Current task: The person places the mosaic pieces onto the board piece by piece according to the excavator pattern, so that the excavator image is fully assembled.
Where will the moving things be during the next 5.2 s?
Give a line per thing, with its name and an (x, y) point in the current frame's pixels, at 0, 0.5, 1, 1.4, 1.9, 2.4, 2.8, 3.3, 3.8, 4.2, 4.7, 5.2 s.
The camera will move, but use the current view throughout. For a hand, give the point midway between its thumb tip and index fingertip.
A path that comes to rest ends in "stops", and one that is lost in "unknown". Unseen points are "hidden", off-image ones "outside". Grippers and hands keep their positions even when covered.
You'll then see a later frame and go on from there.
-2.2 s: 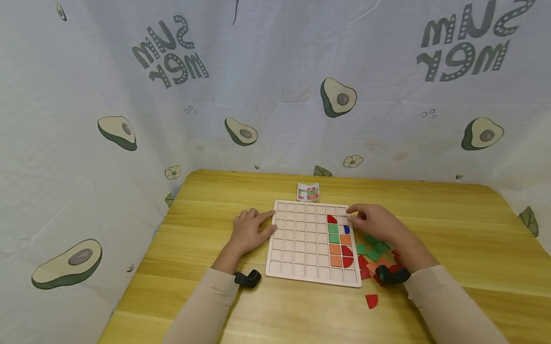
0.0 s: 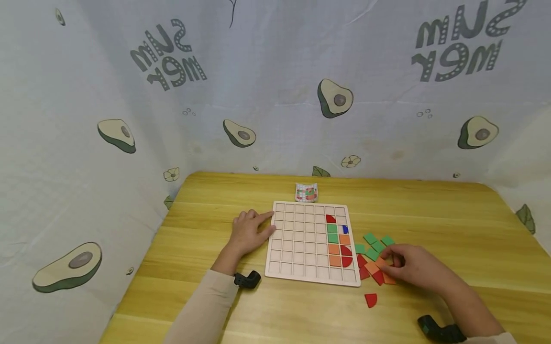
orange square mosaic piece: (382, 262) (383, 259) (383, 258) (375, 249) (344, 236) (323, 222) stops
right hand: (391, 268) (395, 265) (395, 266) (388, 256) (355, 240) (334, 225) (333, 220) (338, 221) (342, 223) (354, 221) (377, 233) (382, 252)

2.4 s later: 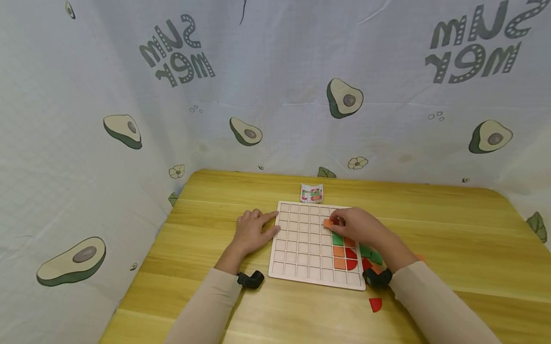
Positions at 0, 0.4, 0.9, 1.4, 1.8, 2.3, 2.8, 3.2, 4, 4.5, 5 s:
red quarter-circle mosaic piece: (366, 264) (366, 264) (366, 264) (366, 264) (366, 264) (366, 264) (366, 264) (366, 264) (367, 261) (365, 253) (331, 232)
right hand: (340, 228) (338, 222) (344, 223) (348, 226) (360, 224) (384, 236) (388, 256) (382, 265) (381, 269) (377, 261) (345, 238)

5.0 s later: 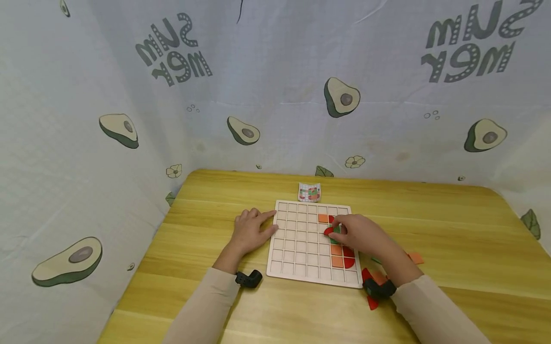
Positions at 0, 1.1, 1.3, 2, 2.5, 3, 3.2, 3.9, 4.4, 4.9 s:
green square mosaic piece: hidden hidden hidden (372, 240) (370, 236) (338, 240) (330, 240) (324, 237) stops
right hand: (343, 236) (346, 229) (359, 227) (386, 245) (383, 243) (352, 246) (342, 246) (336, 242) (367, 236) (377, 250)

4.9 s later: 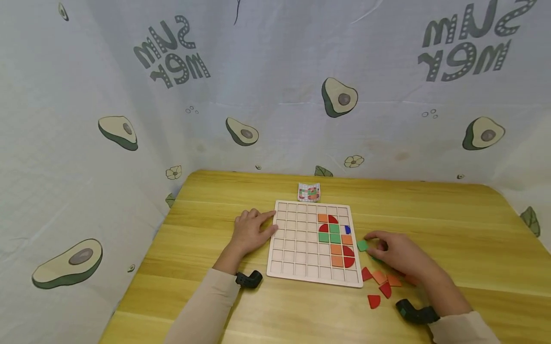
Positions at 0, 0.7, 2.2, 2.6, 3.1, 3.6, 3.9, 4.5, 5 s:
green square mosaic piece: (362, 246) (363, 242) hidden (384, 249) stops
orange square mosaic piece: (380, 277) (380, 277) (380, 277) (382, 285) (381, 270) (354, 253) (330, 248) (324, 248) (325, 249)
right hand: (377, 249) (377, 250) (389, 268) (393, 287) (394, 277) (365, 261) (342, 254) (336, 252) (361, 249)

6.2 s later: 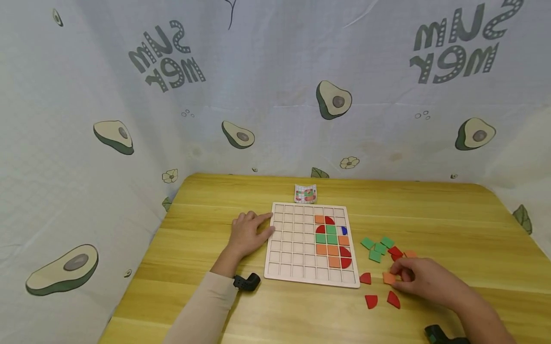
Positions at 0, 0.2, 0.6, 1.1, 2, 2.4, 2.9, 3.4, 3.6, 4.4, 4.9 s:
orange square mosaic piece: (389, 278) (385, 275) (361, 269) (325, 265) (322, 261) stops
red quarter-circle mosaic piece: (372, 301) (372, 301) (372, 301) (372, 301) (372, 301) (372, 301) (371, 299) (375, 289) (377, 285) (339, 273) (310, 260)
red quarter-circle mosaic piece: (366, 278) (366, 278) (366, 278) (366, 278) (366, 278) (365, 280) (365, 289) (363, 277) stops
right hand: (402, 285) (397, 283) (372, 277) (338, 271) (361, 266) (381, 286) (381, 305) (387, 290) (387, 289) (351, 282) (323, 266)

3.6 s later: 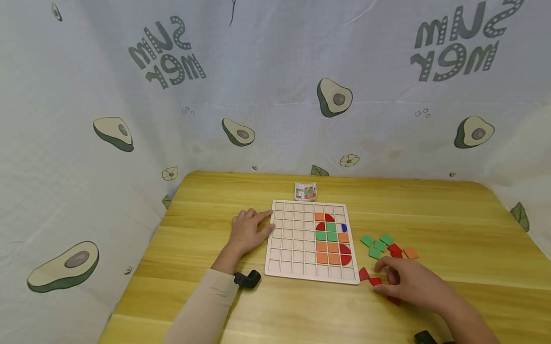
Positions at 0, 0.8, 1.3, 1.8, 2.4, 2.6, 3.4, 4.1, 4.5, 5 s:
red quarter-circle mosaic piece: (376, 282) (339, 270) (310, 257) stops
red quarter-circle mosaic piece: (363, 274) (363, 274) (363, 274) (363, 274) (363, 274) (363, 274) (364, 265) (315, 254) (310, 246) (310, 246)
right hand: (386, 286) (351, 278) (323, 262) (324, 261) (366, 262) (371, 276) (376, 273) (328, 261) (322, 249) (323, 249)

